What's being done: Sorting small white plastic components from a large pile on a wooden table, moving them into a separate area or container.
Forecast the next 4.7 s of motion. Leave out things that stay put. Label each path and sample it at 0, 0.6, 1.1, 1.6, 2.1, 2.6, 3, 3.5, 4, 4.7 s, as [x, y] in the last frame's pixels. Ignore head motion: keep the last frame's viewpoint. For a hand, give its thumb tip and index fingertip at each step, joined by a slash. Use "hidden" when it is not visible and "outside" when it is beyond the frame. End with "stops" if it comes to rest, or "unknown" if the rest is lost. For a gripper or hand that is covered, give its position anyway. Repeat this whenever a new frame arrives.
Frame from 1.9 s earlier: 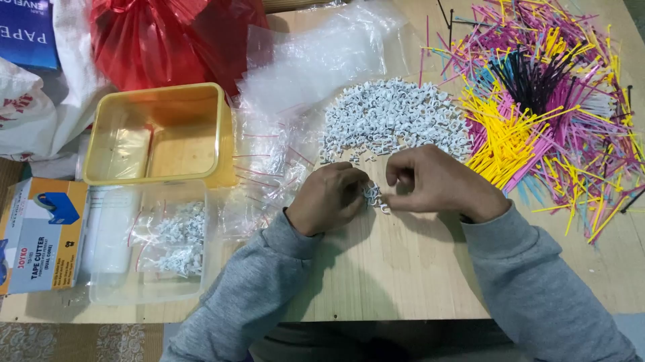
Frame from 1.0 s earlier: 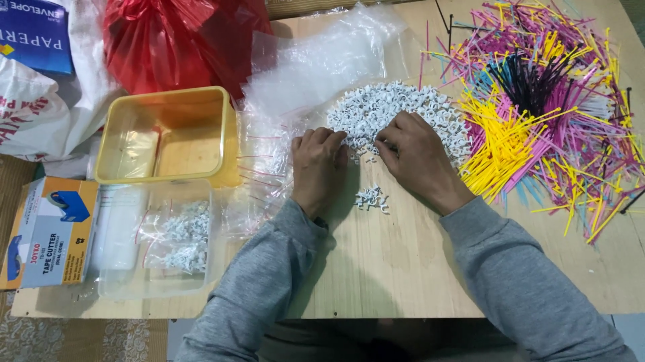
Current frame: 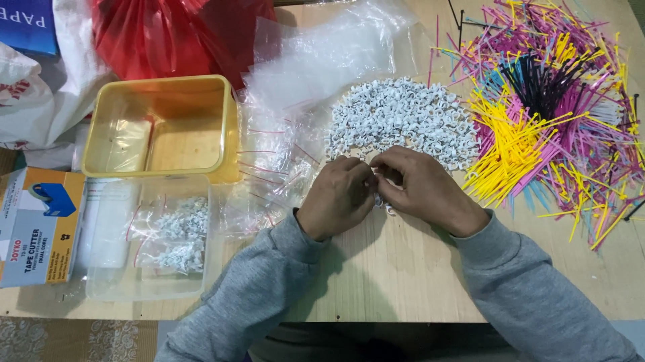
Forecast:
left hand: [373, 193]/[374, 184] [351, 146]/[351, 133] [348, 140]/[351, 132] [368, 164]/[373, 148] [365, 165]/[370, 152] [364, 165]/[371, 150] [366, 165]/[372, 152] [344, 158]/[351, 146] [349, 148]/[354, 139] [359, 151]/[361, 149]
right hand: [372, 175]/[369, 172] [373, 173]/[370, 166] [372, 174]/[369, 168] [377, 161]/[368, 145] [369, 161]/[363, 159] [369, 154]/[364, 162] [375, 153]/[369, 167] [369, 191]/[369, 180] [382, 156]/[381, 152] [404, 166]/[404, 152]

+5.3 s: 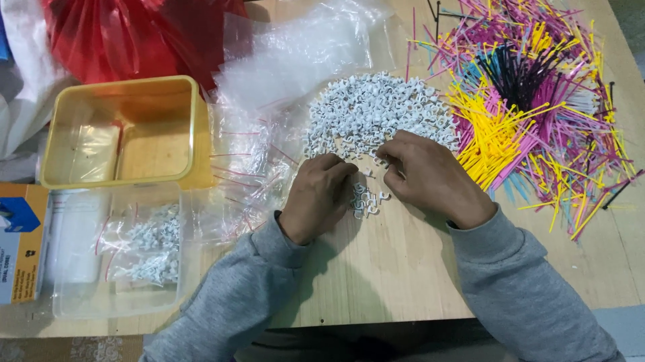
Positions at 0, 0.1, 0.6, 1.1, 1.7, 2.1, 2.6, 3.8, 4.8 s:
left hand: [349, 180]/[357, 174] [351, 183]/[358, 179] [348, 182]/[355, 168] [361, 225]/[352, 176] [360, 220]/[352, 175] [369, 213]/[362, 179] [355, 195]/[364, 178] stops
right hand: [390, 167]/[378, 154] [389, 171]/[375, 160] [381, 178]/[365, 171] [387, 220]/[375, 169] [396, 214]/[384, 179] [397, 177]/[391, 162] [394, 160]/[394, 145] [405, 158]/[402, 152] [391, 185]/[389, 177]

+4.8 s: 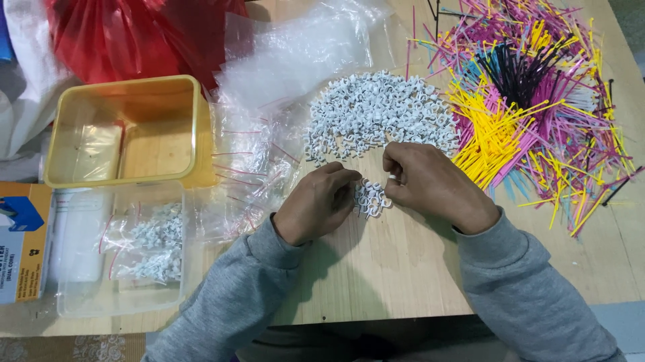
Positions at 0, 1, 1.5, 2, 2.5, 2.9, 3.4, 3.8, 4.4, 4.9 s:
small clear zip bag: hidden hidden hidden hidden hidden hidden [293, 138] [284, 138] [293, 136] [330, 143]
left hand: [350, 194]/[360, 177] [351, 203]/[362, 182] [355, 221]/[359, 179] [363, 215]/[366, 188] [298, 166]/[287, 153] [292, 165]/[290, 167] [290, 153]/[285, 153] [279, 150]/[273, 153] [289, 149]/[291, 155] [307, 130]/[306, 132]
right hand: [389, 183]/[388, 175] [382, 169]/[376, 162] [388, 218]/[379, 168] [372, 214]/[374, 189] [362, 180]/[360, 165] [365, 176]/[362, 165] [370, 173]/[366, 162] [369, 173]/[365, 161] [370, 170]/[365, 160] [375, 165]/[369, 154]

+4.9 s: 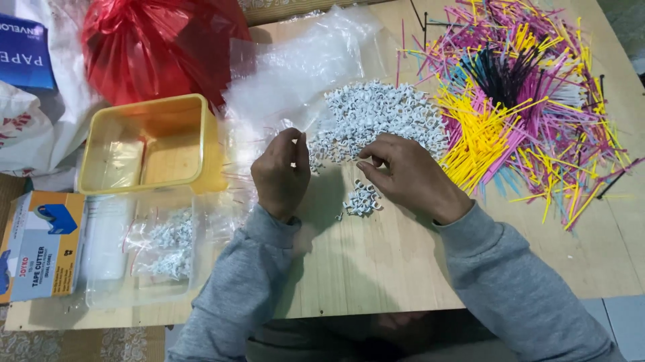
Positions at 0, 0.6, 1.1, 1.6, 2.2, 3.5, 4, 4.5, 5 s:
small clear zip bag: [321, 148] [333, 142] [343, 165] [344, 167] [310, 154] [311, 154] [321, 158] [321, 158] [328, 168]
left hand: [300, 137]/[299, 138] [325, 157]/[306, 136] [352, 181]/[347, 140] [359, 180]/[343, 145] [324, 154]/[306, 130] [325, 153]/[309, 129] [334, 160]/[319, 134] [332, 160]/[319, 132] [347, 173]/[335, 139]
right hand: [363, 166]/[358, 156] [357, 149]/[357, 150] [343, 171]/[347, 173] [344, 166]/[342, 172] [327, 213]/[339, 177] [346, 190]/[354, 171] [361, 181]/[355, 175] [359, 225]/[349, 185] [361, 202]/[356, 189]

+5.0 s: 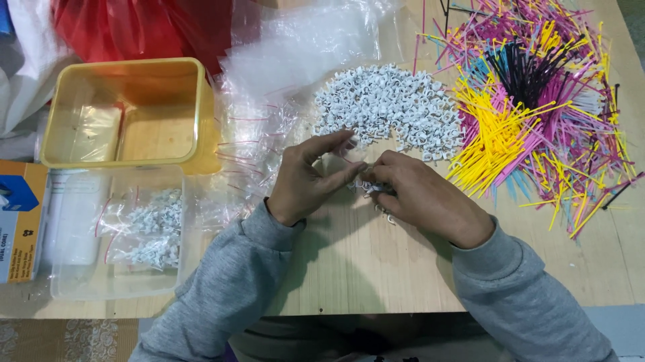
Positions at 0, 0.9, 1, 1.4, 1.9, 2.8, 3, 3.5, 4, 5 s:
small bunch of white cable clips: [377, 191] [389, 200] [389, 200] [389, 200] [372, 187] [370, 201] [371, 202] [377, 200] [377, 200] [369, 203]
small clear zip bag: [342, 159] [355, 170] [357, 172] [351, 170] [340, 153] [351, 164] [354, 168] [350, 169] [346, 163] [349, 161]
left hand: [362, 166]/[352, 127] [375, 185]/[371, 143] [378, 187]/[373, 145] [372, 179]/[368, 139] [357, 156]/[347, 118] [370, 174]/[363, 136] [374, 179]/[367, 139] [372, 178]/[366, 139] [368, 167]/[358, 128] [369, 169]/[360, 128]
right hand: [372, 197]/[365, 183] [385, 159]/[384, 142] [380, 162]/[375, 144] [376, 159]/[367, 147] [351, 193]/[362, 157] [392, 203]/[373, 197] [385, 201]/[376, 196] [397, 182]/[389, 169] [405, 209]/[399, 175] [380, 204]/[372, 204]

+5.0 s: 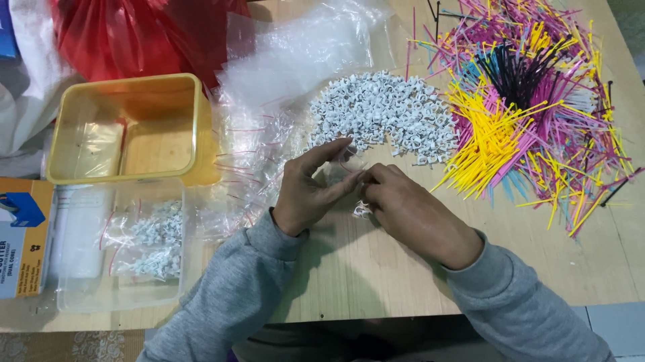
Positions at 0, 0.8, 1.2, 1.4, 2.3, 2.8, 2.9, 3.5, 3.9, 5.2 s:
small bunch of white cable clips: [363, 208] [371, 207] [371, 207] [371, 207] [359, 202] [370, 205] [367, 206] [378, 210] stops
small clear zip bag: [341, 168] [344, 176] [347, 179] [344, 171] [323, 156] [336, 162] [339, 164] [345, 172] [352, 181] [346, 164]
left hand: [360, 175]/[350, 135] [367, 187]/[358, 143] [371, 187]/[361, 144] [367, 182]/[357, 140] [343, 154]/[326, 123] [355, 165]/[340, 132] [359, 170]/[345, 133] [366, 185]/[355, 134] [380, 193]/[371, 139] [363, 173]/[347, 131]
right hand: [374, 209]/[367, 209] [377, 172]/[375, 161] [369, 167]/[362, 146] [378, 153]/[369, 141] [359, 211]/[362, 204] [381, 212]/[364, 203] [378, 206]/[366, 203] [387, 179]/[379, 169] [372, 175]/[364, 159] [389, 221]/[364, 191]

